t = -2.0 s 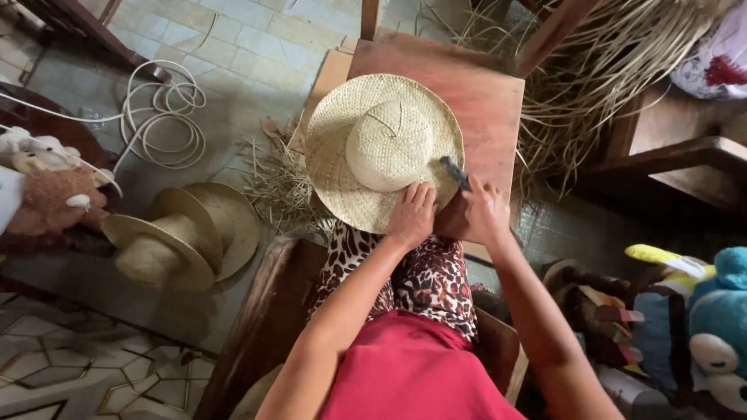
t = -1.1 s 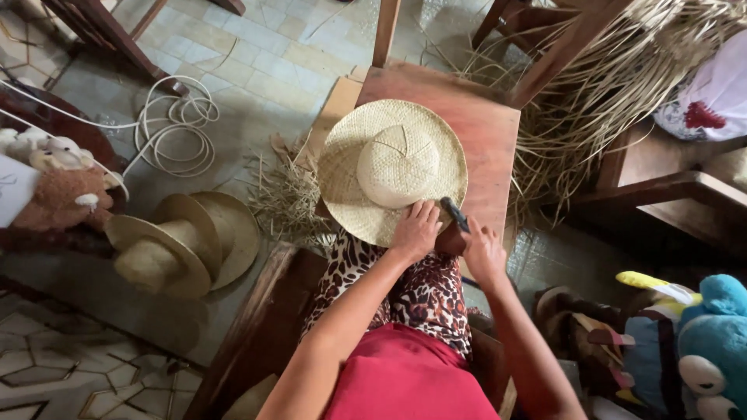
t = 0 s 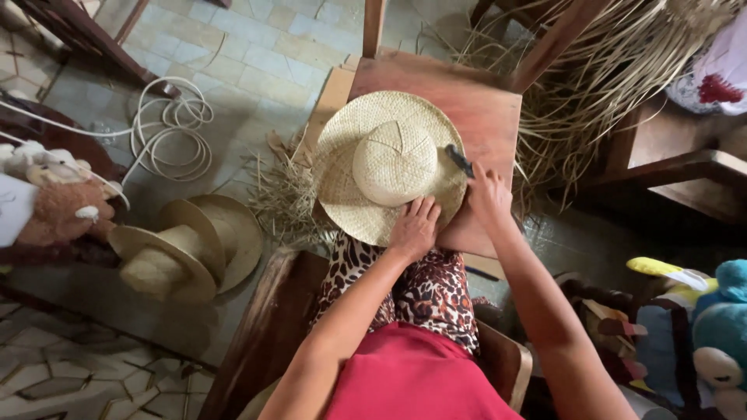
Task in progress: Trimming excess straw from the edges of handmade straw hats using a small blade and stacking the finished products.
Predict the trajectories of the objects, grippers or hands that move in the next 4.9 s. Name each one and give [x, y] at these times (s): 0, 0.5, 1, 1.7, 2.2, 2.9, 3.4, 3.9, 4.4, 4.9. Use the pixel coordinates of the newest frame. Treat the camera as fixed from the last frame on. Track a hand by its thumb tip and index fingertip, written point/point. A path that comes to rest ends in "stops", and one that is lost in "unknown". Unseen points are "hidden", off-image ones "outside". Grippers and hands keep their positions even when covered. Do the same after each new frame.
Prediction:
dark-handled knife: [482, 184] [464, 233] [462, 221] [466, 229] [473, 169] [474, 237] [480, 192] [478, 232] [480, 180] [483, 223]
left hand: [436, 226]/[437, 211] [430, 221]/[425, 217] [432, 222]/[429, 208] [438, 220]/[430, 197] [432, 218]/[431, 201] [428, 229]/[434, 205] [426, 227]/[433, 211] [427, 223]/[433, 202] [428, 226]/[428, 218] [432, 228]/[436, 206]
right hand: [469, 187]/[475, 161] [454, 235]/[459, 216] [450, 215]/[458, 214] [452, 225]/[463, 221] [457, 161]/[467, 156] [456, 228]/[457, 205] [463, 181]/[459, 160] [457, 219]/[459, 200] [463, 169]/[464, 147] [463, 214]/[462, 194]

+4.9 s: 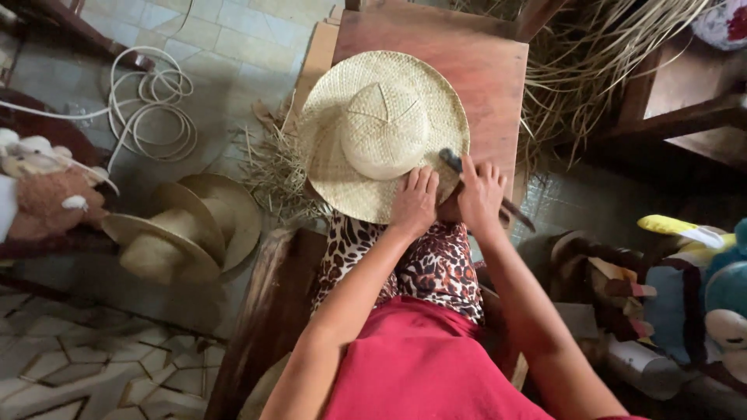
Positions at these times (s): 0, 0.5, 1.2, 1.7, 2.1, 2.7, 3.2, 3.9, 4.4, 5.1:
dark-handled knife: [486, 189] [488, 179] [486, 149] [480, 195] [482, 166] [494, 151] [490, 194] [489, 208] [495, 140] [483, 118]
left hand: [431, 197]/[435, 174] [432, 201]/[439, 177] [436, 202]/[427, 203] [428, 209]/[430, 201] [428, 206]/[432, 201] [437, 207]/[435, 199] [436, 206]/[436, 195] [434, 202]/[444, 184] [438, 198]/[442, 189] [450, 196]/[447, 181]
right hand: [464, 180]/[463, 159] [460, 169]/[462, 151] [465, 141]/[463, 120] [456, 187]/[456, 173] [462, 153]/[462, 137] [463, 139]/[467, 120] [463, 184]/[462, 162] [465, 212]/[464, 173] [461, 127]/[463, 107] [454, 109]/[453, 88]

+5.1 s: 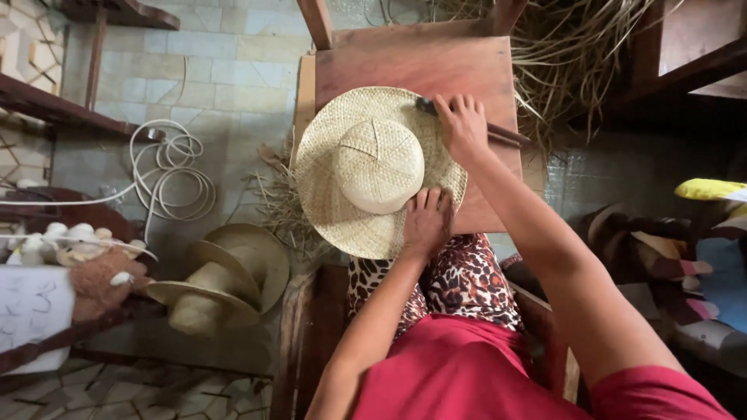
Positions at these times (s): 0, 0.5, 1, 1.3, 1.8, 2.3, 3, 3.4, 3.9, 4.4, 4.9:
pale woven straw hat: [381, 171] [369, 181] [371, 178] [372, 184] [372, 178] [367, 186] [373, 180] [382, 175] [381, 179] [381, 182] [374, 183]
dark-handled knife: [473, 123] [488, 196] [490, 184] [485, 159] [489, 174] [488, 201] [479, 152] [499, 198] [486, 164] [499, 201] [487, 177]
left hand: [454, 209]/[449, 195] [431, 222]/[424, 230] [439, 222]/[441, 209] [438, 221]/[442, 213] [440, 227]/[440, 210] [432, 224]/[430, 222] [441, 215]/[436, 207] [442, 224]/[437, 215] [439, 221]/[434, 222] [443, 223]/[445, 208] [435, 228]/[435, 222]
right hand: [441, 120]/[434, 100] [459, 185]/[452, 166] [463, 180]/[451, 157] [448, 151]/[443, 132] [456, 166]/[447, 141] [460, 194]/[447, 172] [442, 146]/[438, 126] [462, 194]/[456, 179] [457, 155]/[452, 132] [468, 203]/[456, 182] [451, 169]/[446, 153]

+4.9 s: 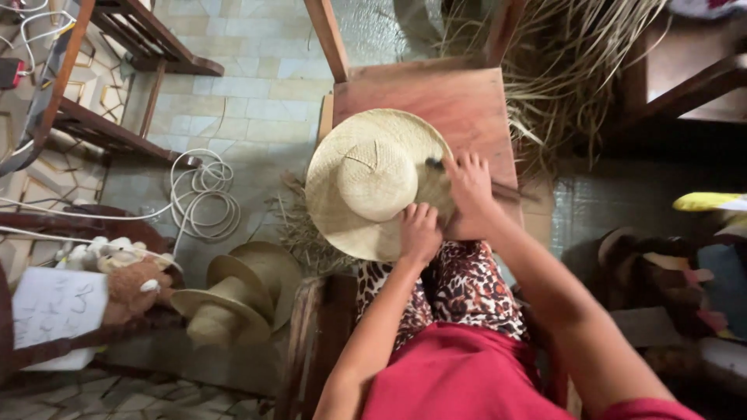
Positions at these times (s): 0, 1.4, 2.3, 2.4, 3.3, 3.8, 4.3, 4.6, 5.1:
dark-handled knife: [481, 181] [488, 203] [497, 204] [493, 187] [494, 207] [479, 154] [490, 210] [487, 176] [483, 178]
left hand: [434, 225]/[434, 220] [434, 228]/[436, 204] [441, 225]/[443, 204] [444, 224]/[443, 205] [439, 228]/[439, 207] [436, 215]/[437, 203] [440, 228]/[440, 208] [441, 223]/[438, 206] [433, 223]/[431, 224]
right hand: [449, 175]/[444, 161] [458, 199]/[450, 182] [464, 200]/[459, 183] [460, 181]/[455, 166] [459, 204]/[455, 192] [443, 148]/[445, 135] [456, 207]/[446, 191] [454, 185]/[442, 161] [447, 175]/[439, 163]

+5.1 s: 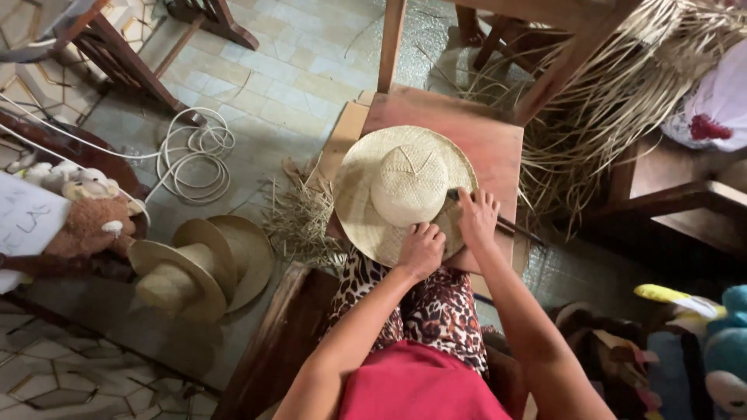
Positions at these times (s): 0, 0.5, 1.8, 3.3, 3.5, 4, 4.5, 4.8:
dark-handled knife: [495, 217] [498, 247] [500, 204] [491, 254] [493, 257] [496, 194] [492, 256] [495, 265]
left hand: [440, 245]/[437, 245] [448, 255]/[452, 245] [451, 248]/[454, 243] [452, 247]/[454, 242] [453, 246]/[454, 242] [453, 246]/[452, 241] [446, 256]/[450, 250] [451, 252]/[455, 247]
right hand: [462, 206]/[459, 192] [468, 235]/[463, 219] [473, 193]/[469, 177] [467, 241]/[458, 223] [466, 243]/[459, 224] [462, 180]/[464, 166] [464, 234]/[463, 223] [466, 249]/[463, 232]

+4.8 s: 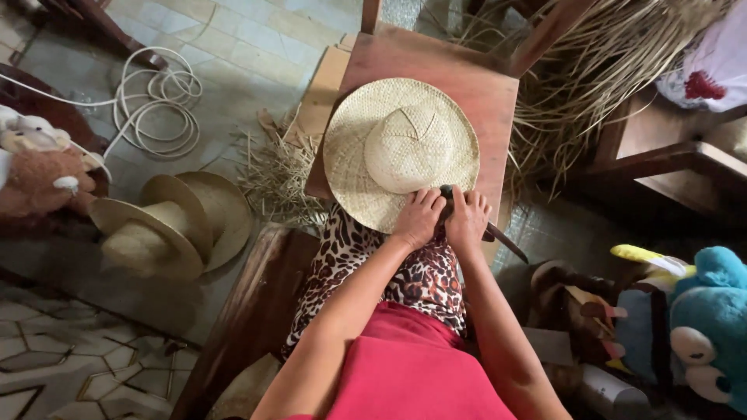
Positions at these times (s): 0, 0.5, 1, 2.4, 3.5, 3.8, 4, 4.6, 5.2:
dark-handled knife: [483, 224] [493, 167] [487, 191] [492, 197] [495, 197] [497, 166] [493, 203] [496, 153] [487, 230]
right hand: [454, 207]/[452, 190] [459, 149]/[460, 134] [456, 168]/[459, 155] [460, 183]/[456, 168] [460, 180]/[458, 169] [462, 146]/[466, 136] [457, 193]/[457, 174] [463, 139]/[463, 123] [457, 219]/[453, 196]

